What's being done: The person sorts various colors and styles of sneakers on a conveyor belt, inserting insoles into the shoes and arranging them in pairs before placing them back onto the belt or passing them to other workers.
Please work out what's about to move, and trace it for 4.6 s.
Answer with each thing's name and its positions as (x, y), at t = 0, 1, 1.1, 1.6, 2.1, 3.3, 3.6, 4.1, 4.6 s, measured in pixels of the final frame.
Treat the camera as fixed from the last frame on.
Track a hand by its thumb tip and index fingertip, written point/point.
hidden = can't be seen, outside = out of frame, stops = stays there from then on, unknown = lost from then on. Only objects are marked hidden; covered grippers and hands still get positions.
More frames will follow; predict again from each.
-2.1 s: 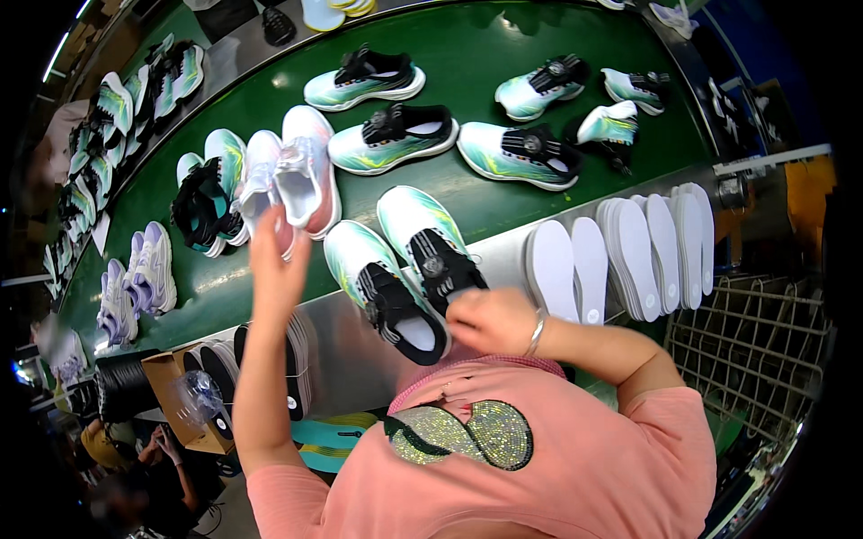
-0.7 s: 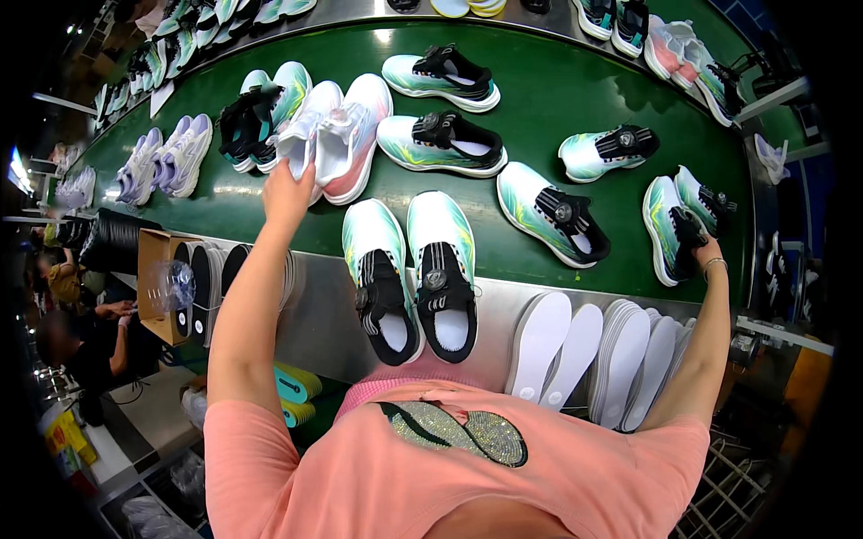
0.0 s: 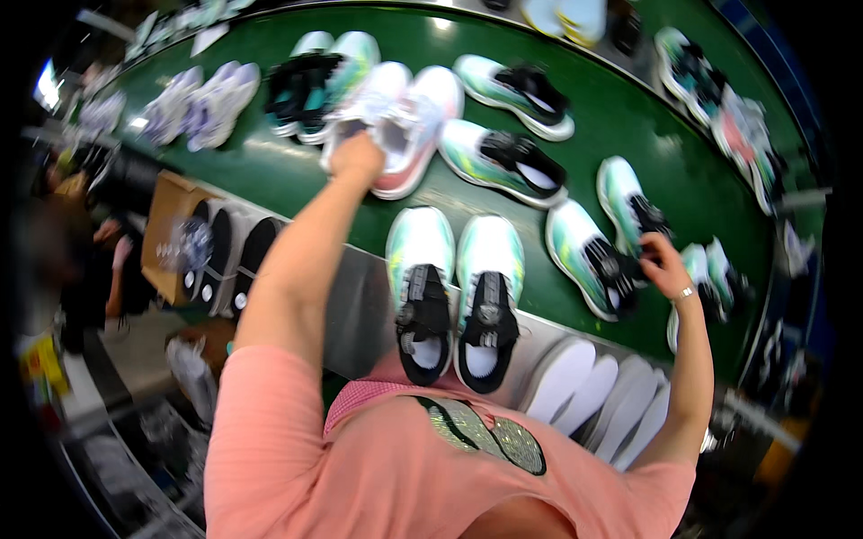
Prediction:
pair of pink and white sneakers: (394, 125) (394, 129) (391, 129) (549, 138) (565, 202) stops
pair of green and black sneakers: (508, 131) (505, 122) (510, 129) (656, 231) (689, 259) (603, 327) stops
green and black sneaker: (631, 209) (722, 278) stops
teal and yellow insole: hidden hidden hidden hidden hidden (246, 330) (239, 380) (187, 339) (514, 431)
teal and yellow insole: hidden hidden hidden hidden hidden (256, 309) (259, 337) (281, 386) (514, 437)
left hand: (373, 153)/(363, 147) (389, 155)/(374, 147) (385, 154)/(372, 145) (545, 156)/(539, 136) (574, 170)/(576, 146) (273, 368)/(256, 366) (255, 393)/(247, 391) (212, 373)/(209, 358) (446, 456)/(450, 427)
right hand: (642, 270)/(643, 242) (523, 141)/(514, 102) (529, 150)/(528, 136) (655, 259)/(660, 256) (697, 289)/(708, 278) (290, 357)/(283, 324) (289, 374)/(282, 345) (351, 459)/(342, 413) (449, 455)/(492, 432)

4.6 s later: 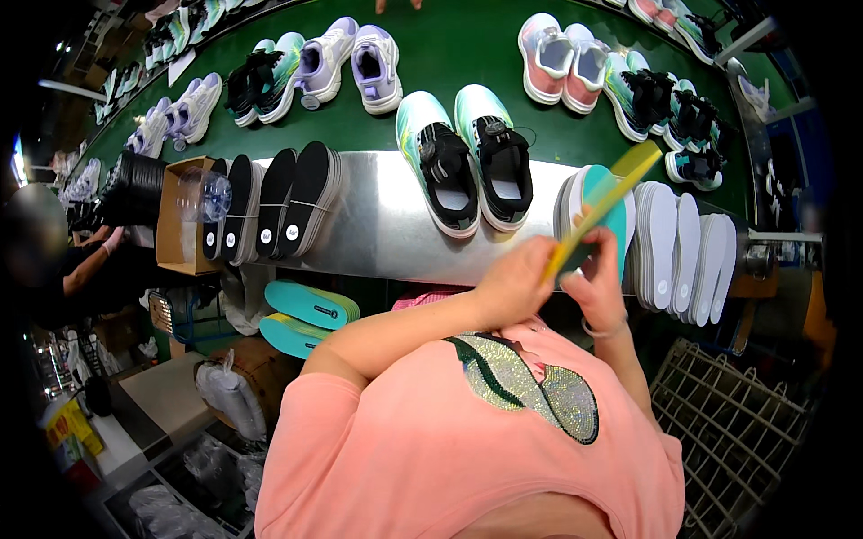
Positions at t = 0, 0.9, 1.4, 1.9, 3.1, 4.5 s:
green and black sneaker: (437, 162) (454, 171) (462, 175) (452, 173) (449, 172) (388, 146)
green and black sneaker: (494, 155) (494, 155) (494, 155) (494, 155) (494, 155) (506, 185)
teal and yellow insole: (603, 209) (464, 179) (477, 190) (471, 185) (461, 198) hidden
teal and yellow insole: (605, 216) (587, 202) (587, 202) (587, 202) (587, 202) (608, 207)
left hand: (555, 278)/(546, 241) (465, 139)/(462, 154) (467, 137)/(462, 149) (469, 140)/(464, 149) (460, 161)/(454, 154) (521, 160)/(511, 156)
right hand: (558, 271)/(584, 234) (484, 204)/(491, 205) (503, 238)/(518, 232) (488, 215)/(489, 211) (507, 184)/(505, 170) (593, 230)/(597, 232)

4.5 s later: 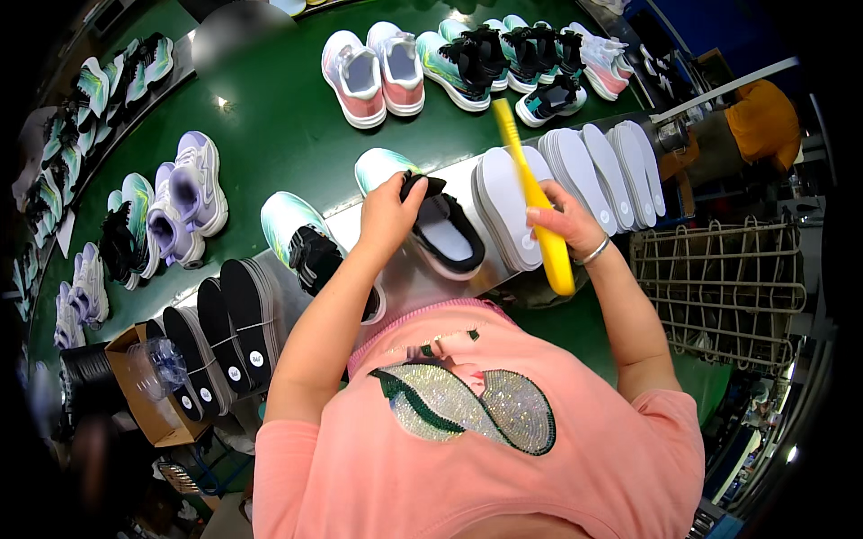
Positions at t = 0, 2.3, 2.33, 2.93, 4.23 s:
green and black sneaker: (317, 253) (317, 253) (317, 253) (317, 253) (247, 215)
green and black sneaker: (421, 213) (417, 207) (417, 217) (399, 243) (306, 213)
teal and yellow insole: (534, 197) (444, 230) (444, 237) (436, 250) (307, 257)
left hand: (425, 184)/(412, 183) (428, 197)/(421, 194) (426, 200)/(419, 197) (396, 243)/(390, 231) (274, 241)/(252, 232)
right hand: (525, 219)/(526, 214) (469, 251)/(471, 248) (470, 254)/(471, 252) (494, 188)/(473, 167) (402, 216)/(390, 198)

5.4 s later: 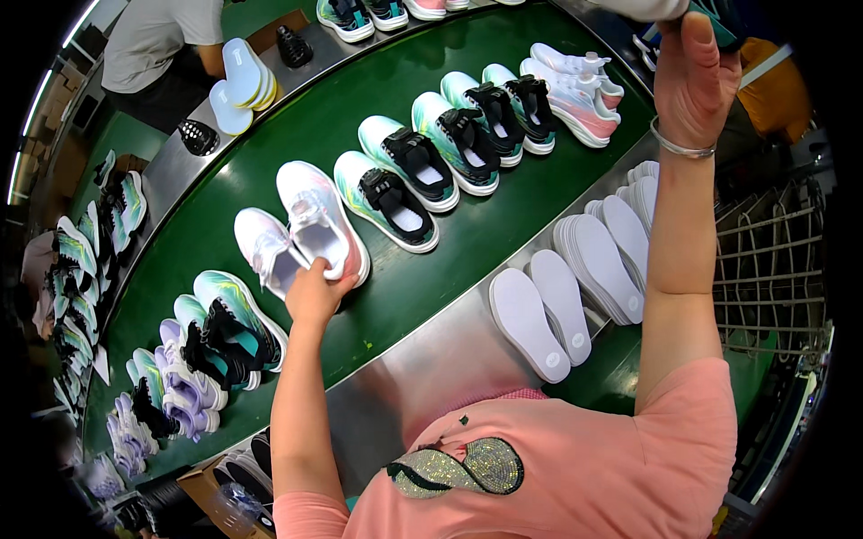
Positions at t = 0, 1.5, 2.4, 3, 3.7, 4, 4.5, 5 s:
pair of pink and white sneakers: (302, 236) (315, 223) (315, 224) (354, 197) (355, 195) (349, 204) (328, 263) (324, 264)
pair of pink and white sneakers: (573, 92) (573, 92) (573, 92) (590, 89) (611, 55) (586, 71) (532, 78) (417, 136)
green and black sneaker: (681, 16) (528, 84) (528, 83) (528, 73) stops
green and black sneaker: (522, 108) (522, 108) (554, 80) (544, 83) (544, 83) (544, 83) hidden hidden
left hand: (356, 280)/(326, 269) (341, 292)/(312, 283) (340, 295)/(311, 286) (394, 245)/(371, 246) (410, 228)/(381, 231) (407, 235)/(375, 235) (392, 294)/(362, 285) (389, 297)/(360, 290)
right hand: (710, 42)/(709, 2) (534, 146)/(529, 132) (547, 122)/(551, 108) (606, 104)/(615, 91) (621, 70)/(614, 75) (604, 90)/(593, 84) (570, 113)/(556, 99) (446, 146)/(463, 142)

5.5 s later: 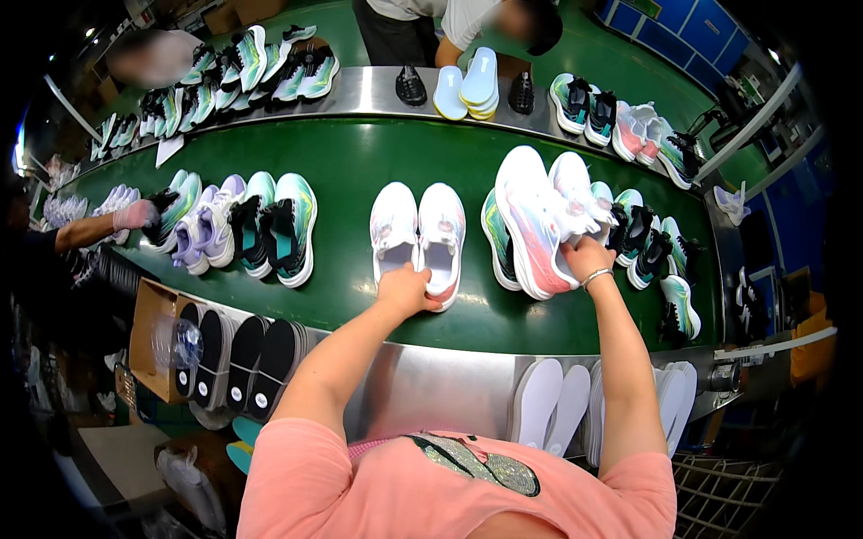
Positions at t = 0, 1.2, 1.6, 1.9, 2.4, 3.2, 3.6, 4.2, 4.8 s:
pair of pink and white sneakers: (418, 243) (384, 238) (395, 232) (394, 232) (393, 231) (390, 232) (381, 228) stops
pair of pink and white sneakers: (550, 218) (501, 211) (457, 192) (473, 199) (478, 203) (450, 194) (450, 194) (450, 194) (488, 218)
left hand: (439, 308)/(425, 284) (425, 300)/(404, 288) (433, 292)/(414, 280) (428, 292)/(411, 278) (430, 289)/(412, 275) (430, 289)/(411, 277) (429, 287)/(413, 274) (421, 290)/(404, 275) (410, 292)/(394, 277)
right hand: (563, 243)/(573, 250) (534, 237)/(553, 243) (520, 217)/(504, 195) (504, 199)/(501, 193) (493, 194)/(493, 190) (411, 196)/(411, 206) (374, 250)/(362, 236) (359, 227)/(362, 226) (523, 190)/(522, 191)

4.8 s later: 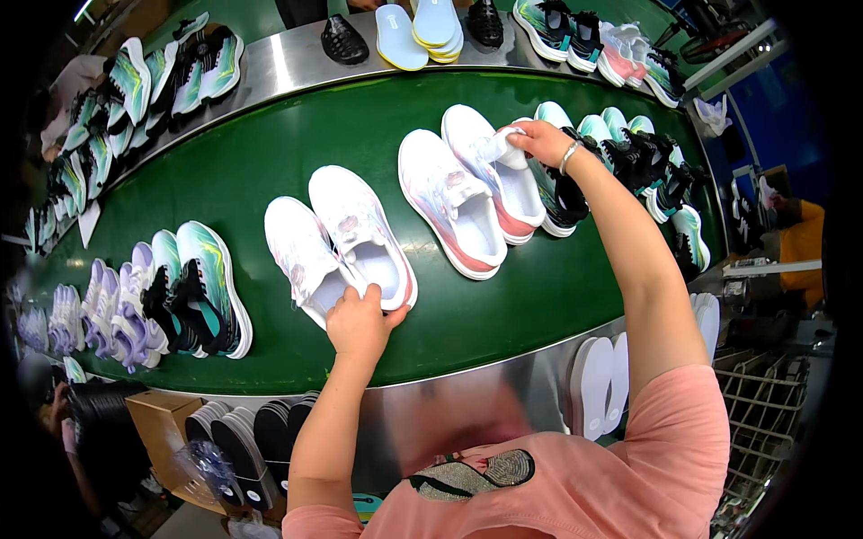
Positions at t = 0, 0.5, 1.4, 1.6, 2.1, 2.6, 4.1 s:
pair of pink and white sneakers: (341, 249) (339, 247) (292, 52) stops
pair of pink and white sneakers: (472, 189) (469, 188) (466, 184) (463, 184) (404, 98) (442, 193) (424, 201)
black plastic shoe form: (344, 40) (344, 40) (344, 40) (344, 40) (357, 34) (371, 28) (489, 28)
stack of light blue and yellow insoles: (419, 32) (419, 32) (419, 32) (419, 32) (419, 32) (419, 32) (472, 16)
left hand: (401, 311)/(374, 300) (402, 312)/(374, 302) (304, 79)/(281, 53) (330, 109)/(298, 83) (333, 171)/(312, 151) (383, 47)/(361, 24) (480, 29)/(460, 11)
right hand: (507, 139)/(502, 139) (513, 161)/(508, 135) (487, 229)/(488, 208) (487, 226)/(486, 207) (442, 134)/(440, 124) (470, 239)/(465, 214) (447, 237)/(441, 232)

